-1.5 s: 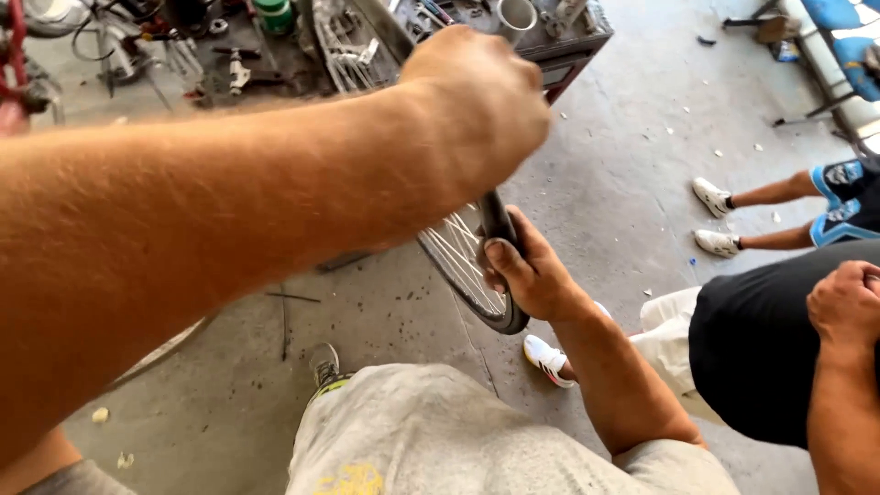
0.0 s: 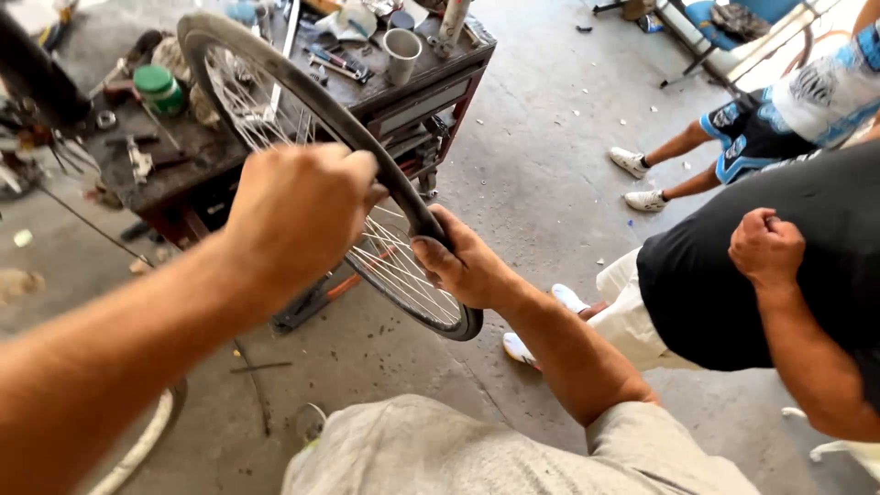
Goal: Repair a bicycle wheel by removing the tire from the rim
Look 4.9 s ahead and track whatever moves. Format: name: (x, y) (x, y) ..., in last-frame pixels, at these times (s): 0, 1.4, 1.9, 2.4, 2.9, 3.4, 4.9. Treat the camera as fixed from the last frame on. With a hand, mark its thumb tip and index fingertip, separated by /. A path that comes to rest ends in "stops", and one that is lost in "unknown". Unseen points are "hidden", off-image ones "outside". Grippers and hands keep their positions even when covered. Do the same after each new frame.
spoked bicycle wheel with black tire: (360, 206) (369, 191) (356, 237) (349, 237) (345, 224) (338, 229) (355, 220)
small metal tire lever: (377, 190) (382, 204) (374, 199) (364, 194) (351, 187) hidden (392, 149)
left hand: (371, 189)/(351, 204) (379, 213)/(374, 205) (415, 160)/(394, 150) (377, 199)/(365, 185) (355, 202)/(349, 204) (368, 199)/(353, 185) (392, 147)/(380, 143)
right hand: (417, 247)/(418, 243) (461, 184)/(449, 182) (429, 229)/(428, 220) (420, 278)/(426, 262) (421, 256)/(425, 243) (403, 270)/(407, 253) (435, 246)/(439, 236)

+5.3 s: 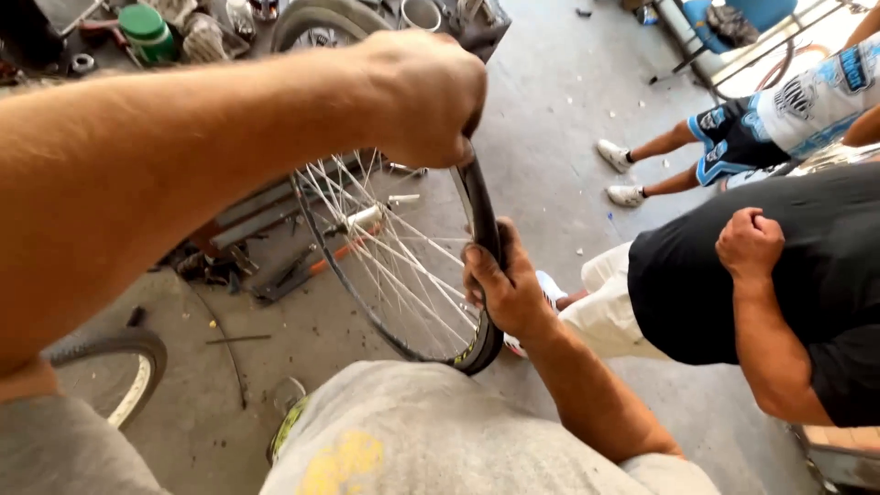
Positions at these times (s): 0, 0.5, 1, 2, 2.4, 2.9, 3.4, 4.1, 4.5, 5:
spoked bicycle wheel with black tire: (395, 206) (393, 201) (377, 182) (389, 212) (416, 167) (373, 191) (384, 202) (368, 174) (359, 187) (374, 183)
small metal tire lever: (451, 150) (454, 157) (456, 164) (415, 133) (399, 120) (398, 145) (379, 79) hidden hidden (399, 78)
left hand: (466, 161)/(443, 148) (443, 168)/(435, 173) (448, 172)/(451, 163) (418, 141)/(420, 125) (405, 139)/(398, 137) (384, 158)/(380, 148) (373, 81)/(366, 79) (330, 53)/(340, 55) (379, 35)/(357, 30) (397, 98)/(393, 110)
right hand: (470, 253)/(473, 243) (474, 240)/(477, 232) (482, 224)/(482, 212) (455, 259)/(453, 248) (448, 231)/(455, 218) (456, 256)/(458, 237) (460, 260)/(461, 252) (411, 278)/(419, 253) (448, 263)/(453, 257) (471, 236)/(470, 226)

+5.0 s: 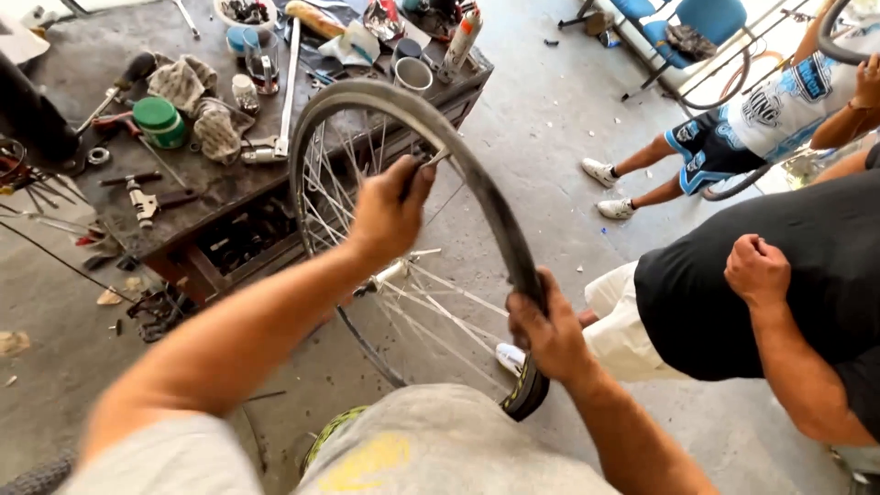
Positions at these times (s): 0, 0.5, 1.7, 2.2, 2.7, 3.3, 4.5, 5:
spoked bicycle wheel with black tire: (413, 254) (402, 262) (387, 273) (393, 274) (393, 261) (390, 259) (365, 299) (487, 439)
small metal tire lever: (433, 159) (352, 117) hidden hidden hidden (388, 139) (387, 316) (461, 446)
left hand: (434, 179)/(428, 188) (359, 121)/(359, 133) (316, 134)/(304, 135) (354, 114)/(343, 116) (374, 125)/(350, 116) (381, 156)/(397, 174) (377, 325)/(388, 335) (490, 440)/(484, 428)
right hand: (514, 298)/(509, 286) (507, 319)/(504, 309) (477, 363)/(483, 354) (495, 345)/(492, 331) (491, 346)/(491, 330) (490, 320)/(483, 307) (454, 393)/(465, 373) outside

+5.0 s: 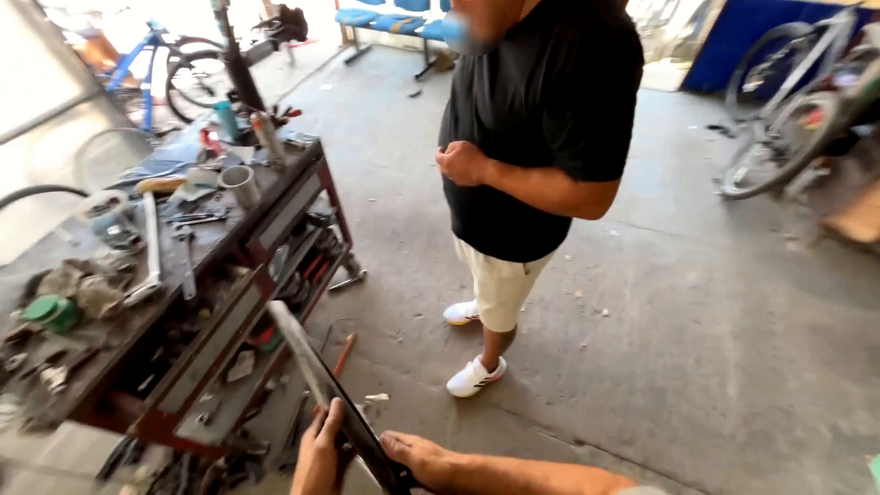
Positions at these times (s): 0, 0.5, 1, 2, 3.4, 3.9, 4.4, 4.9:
spoked bicycle wheel with black tire: (344, 410) (402, 476) outside outside outside outside outside outside
small metal tire lever: (275, 418) (394, 492) hidden hidden hidden hidden hidden hidden
left hand: (340, 408)/(350, 404) outside outside outside outside outside outside outside
right hand: (378, 449)/(383, 463) outside outside outside outside outside outside outside

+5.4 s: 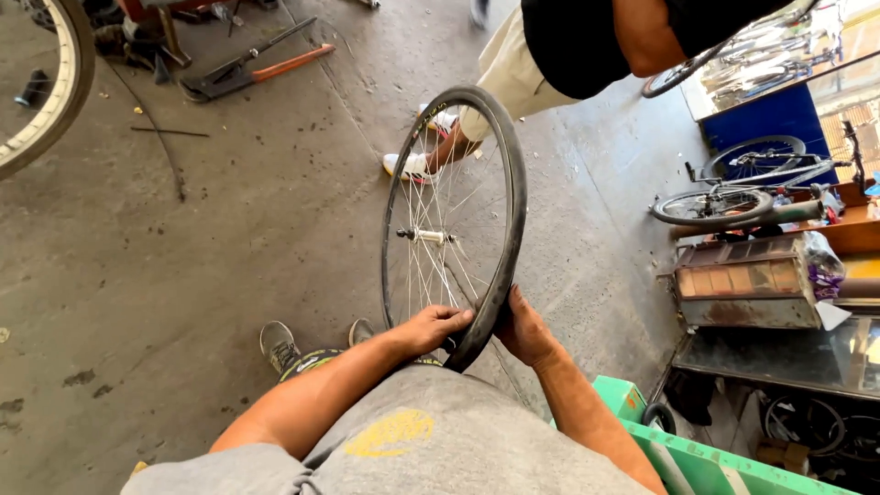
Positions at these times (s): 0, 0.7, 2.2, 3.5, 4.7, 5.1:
spoked bicycle wheel with black tire: (451, 231) (451, 233) (438, 217) (469, 220) (419, 206) (429, 211)
black rubber inner tube: hidden (458, 314) (352, 211) (493, 259) (390, 162) (399, 249)
left hand: (473, 313)/(473, 330) (494, 267)/(484, 286) (357, 211)/(352, 219) (519, 280)/(510, 264) (390, 136)/(369, 106) (473, 166)/(463, 164)
right hand: (513, 293)/(477, 297) (510, 279)/(473, 291) (499, 281)/(483, 276) (515, 249)/(489, 271) (531, 330)/(505, 323) (509, 337)/(494, 316)

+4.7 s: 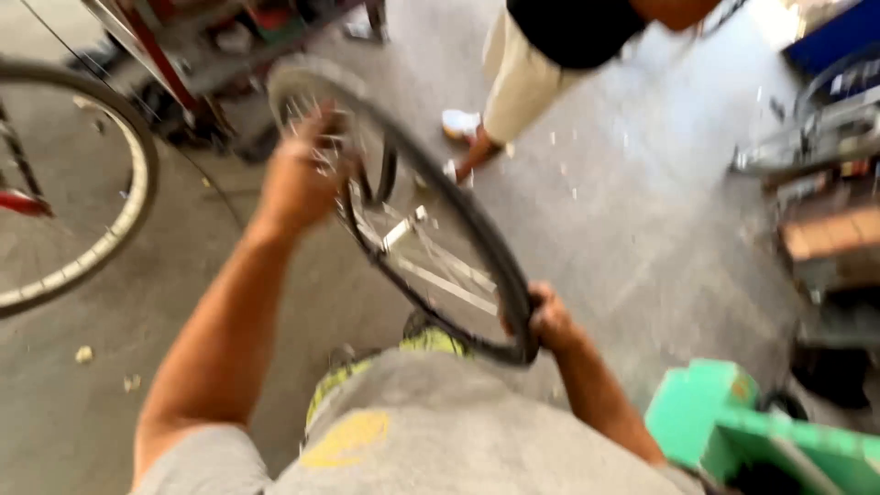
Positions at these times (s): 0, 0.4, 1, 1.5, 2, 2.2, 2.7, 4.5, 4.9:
spoked bicycle wheel with black tire: (406, 220) (417, 223) (411, 218) (438, 203) (393, 210) (406, 199) (418, 198) (395, 217) (410, 198)
black rubber inner tube: (360, 186) (364, 266) (333, 269) (293, 148) (277, 229) (335, 239) (374, 203) (220, 124) (349, 185)
left hand: (351, 162)/(332, 139) (414, 173)/(413, 174) (516, 302)/(494, 311) (298, 156)/(304, 160) (274, 218)/(264, 224) (377, 153)/(363, 105) (422, 85)/(416, 114) (240, 128)/(182, 81) (373, 97)/(362, 93)
right hand: (538, 326)/(516, 322) (518, 335)/(506, 316) (534, 254)/(493, 273) (550, 298)/(528, 310) (540, 303)/(511, 304) (511, 296)/(499, 315) (487, 298)/(481, 304) (548, 278)/(509, 310) (532, 297)/(501, 304)

